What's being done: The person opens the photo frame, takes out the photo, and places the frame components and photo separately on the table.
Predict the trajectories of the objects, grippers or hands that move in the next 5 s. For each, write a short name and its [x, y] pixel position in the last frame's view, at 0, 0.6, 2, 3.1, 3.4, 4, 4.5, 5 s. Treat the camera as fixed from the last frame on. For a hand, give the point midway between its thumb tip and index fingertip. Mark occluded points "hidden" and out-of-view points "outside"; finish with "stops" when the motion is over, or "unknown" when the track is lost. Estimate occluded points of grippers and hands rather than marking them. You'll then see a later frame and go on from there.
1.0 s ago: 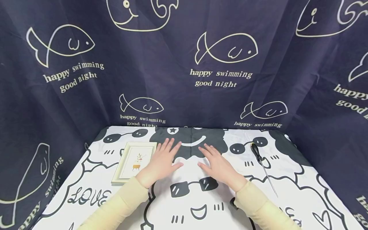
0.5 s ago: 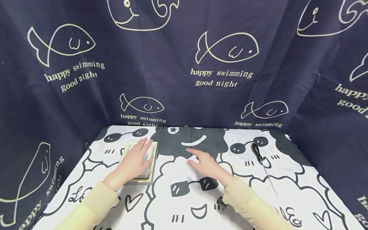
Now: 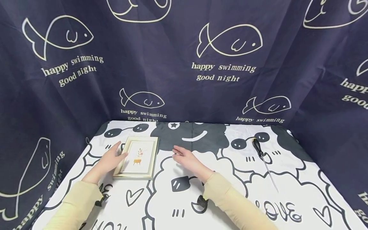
cream photo frame: [137, 157] [137, 157] [138, 154] [138, 154] [139, 152] [143, 151] [147, 150] [152, 149]
left hand: [126, 148] [124, 151] [127, 149] [126, 148] [127, 147] [131, 145] [135, 145] [140, 145]
right hand: [177, 151] [164, 155] [160, 158] [160, 158] [161, 158] [160, 159] [164, 157] [169, 157]

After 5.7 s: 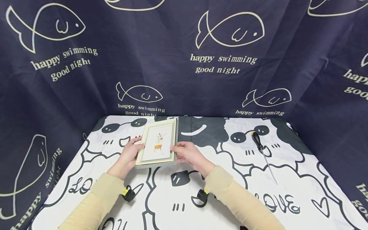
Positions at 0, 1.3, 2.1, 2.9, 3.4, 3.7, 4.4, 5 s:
cream photo frame: [158, 143] [174, 142] [184, 142] [190, 142] stops
left hand: [146, 141] [165, 145] [179, 144] [195, 117] [202, 114] [203, 116] [203, 116] [201, 113]
right hand: [174, 149] [186, 144] [196, 140] [201, 141] [203, 140] [205, 142] [202, 140] [202, 132]

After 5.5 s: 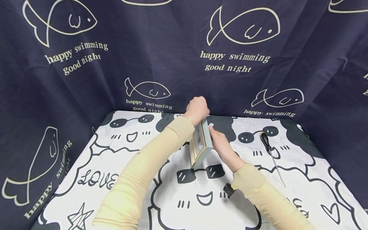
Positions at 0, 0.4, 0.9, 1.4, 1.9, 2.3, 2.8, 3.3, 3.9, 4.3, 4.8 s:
cream photo frame: [201, 141] [202, 141] [204, 141] [205, 140] [205, 141] [205, 141] [206, 141] [203, 144] [200, 147] stops
left hand: [209, 110] [209, 109] [212, 110] [212, 109] [208, 111] [204, 112] [201, 115] [195, 121] [191, 127] stops

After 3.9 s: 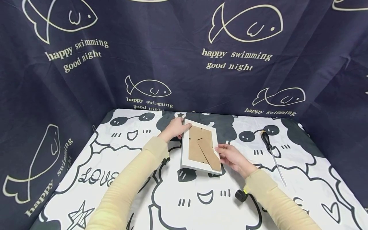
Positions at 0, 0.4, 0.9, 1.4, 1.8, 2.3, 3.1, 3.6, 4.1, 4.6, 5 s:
left hand: [192, 126] [191, 123] [189, 126] [189, 128] [189, 128] [189, 129] [189, 130] [186, 135] [184, 141] [184, 152] [185, 158]
right hand: [219, 148] [221, 146] [220, 147] [219, 148] [220, 148] [219, 149] [219, 151] [220, 149] [220, 145] [221, 134] [220, 131]

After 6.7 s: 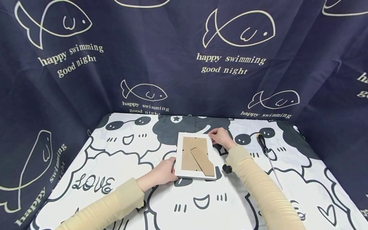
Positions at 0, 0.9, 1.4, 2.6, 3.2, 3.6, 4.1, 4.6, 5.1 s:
left hand: [180, 169] [180, 171] [177, 168] [173, 163] [173, 160] [172, 159] [172, 155] [172, 152] [171, 151]
right hand: [212, 135] [213, 136] [215, 137] [221, 142] [224, 145] [225, 149] [226, 151] [227, 154] [227, 154]

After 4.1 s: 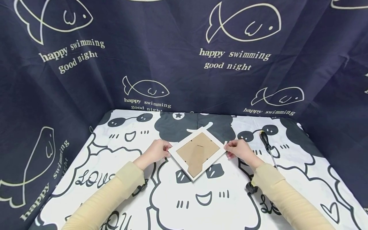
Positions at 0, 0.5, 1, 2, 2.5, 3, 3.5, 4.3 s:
black-handled screwdriver: [271, 155] [271, 155] [271, 155] [271, 155] [271, 155] [265, 144] [266, 145] [268, 135]
right hand: [229, 148] [229, 151] [229, 152] [257, 134] [269, 132] [268, 134] [267, 131] [274, 108]

